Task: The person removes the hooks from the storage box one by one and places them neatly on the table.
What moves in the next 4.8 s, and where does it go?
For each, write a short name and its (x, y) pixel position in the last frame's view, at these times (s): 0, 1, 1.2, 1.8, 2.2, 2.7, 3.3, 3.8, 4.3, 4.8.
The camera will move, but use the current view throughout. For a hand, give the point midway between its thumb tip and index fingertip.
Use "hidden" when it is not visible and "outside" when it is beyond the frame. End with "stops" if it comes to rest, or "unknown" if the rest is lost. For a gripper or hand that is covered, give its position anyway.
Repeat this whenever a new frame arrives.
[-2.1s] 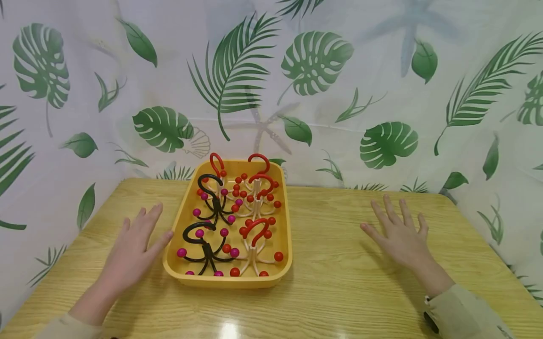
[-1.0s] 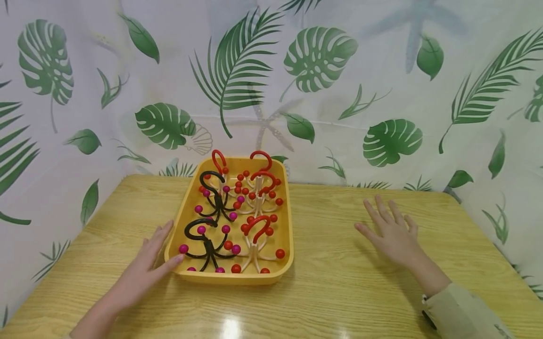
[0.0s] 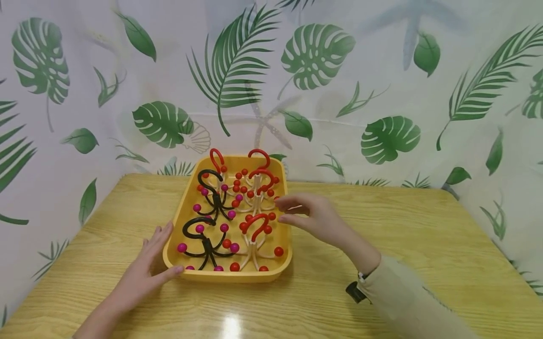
red and cream multi-prong hook: (252, 245) (253, 242) (253, 237) (267, 212) (293, 192) (313, 183) (313, 181) (309, 182) stops
right hand: (285, 209) (270, 216) (271, 212) (288, 186) (313, 169) (329, 161) (328, 162) (324, 165) (323, 166) (311, 152)

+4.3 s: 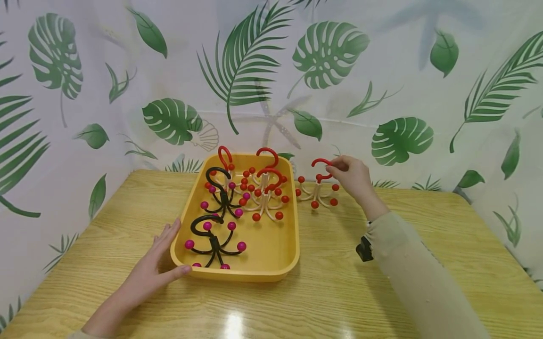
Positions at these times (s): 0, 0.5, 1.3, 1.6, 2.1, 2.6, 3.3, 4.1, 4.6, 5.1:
red and cream multi-prong hook: (266, 196) (266, 196) (266, 196) (266, 196) (265, 195) (267, 192) (279, 186) (326, 192) (354, 195) (366, 192)
right hand: (332, 167) (320, 152) (281, 172) (280, 174) (282, 175) (284, 169) (297, 159) (342, 165) (370, 168) (383, 166)

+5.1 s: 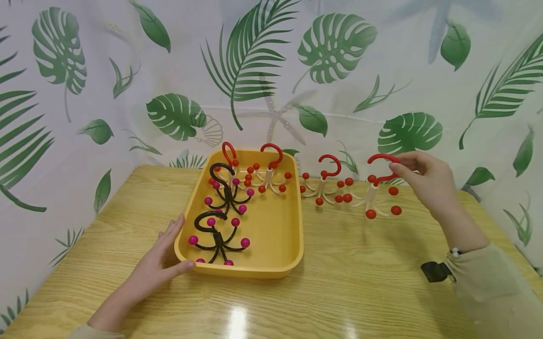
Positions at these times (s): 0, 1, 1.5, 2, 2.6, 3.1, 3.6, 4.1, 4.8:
right hand: (389, 163) (387, 168) (385, 170) (385, 172) (385, 173) (385, 172) (383, 168) (367, 157) (289, 181)

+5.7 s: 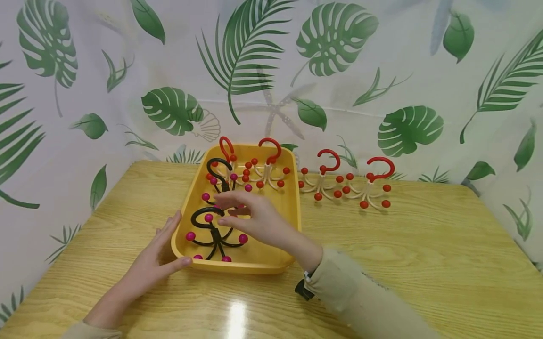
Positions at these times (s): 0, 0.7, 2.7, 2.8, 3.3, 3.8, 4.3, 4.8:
black hook with pink beads: (216, 234) (216, 234) (329, 198) (330, 199) (332, 205) (329, 209) stops
right hand: (229, 206) (227, 211) (345, 172) (346, 174) (347, 180) (342, 184) stops

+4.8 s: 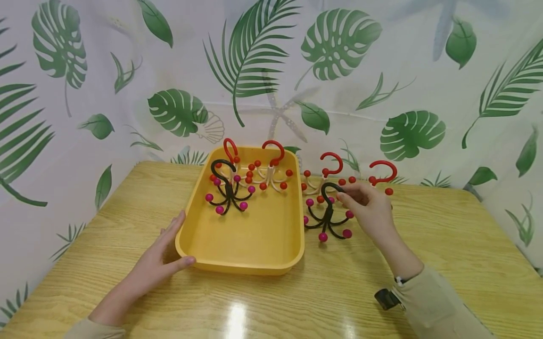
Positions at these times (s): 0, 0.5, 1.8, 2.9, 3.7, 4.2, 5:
right hand: (342, 190) (342, 191) (346, 190) (340, 184) (286, 169) (253, 161) (242, 159)

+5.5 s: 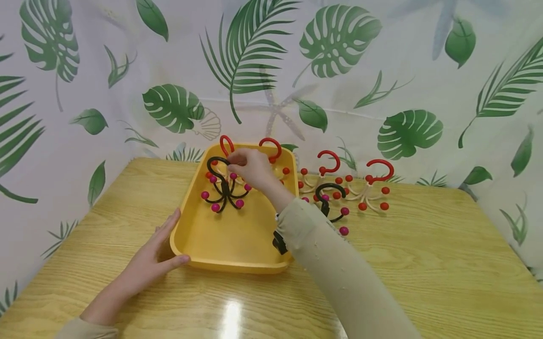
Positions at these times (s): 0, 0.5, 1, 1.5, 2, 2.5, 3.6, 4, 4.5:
black hook with pink beads: (225, 186) (224, 185) (230, 180) (255, 194) (301, 212) (347, 227) (383, 226) (381, 226) (378, 226)
right hand: (239, 165) (238, 168) (248, 163) (275, 173) (321, 191) (367, 203) (403, 204) stops

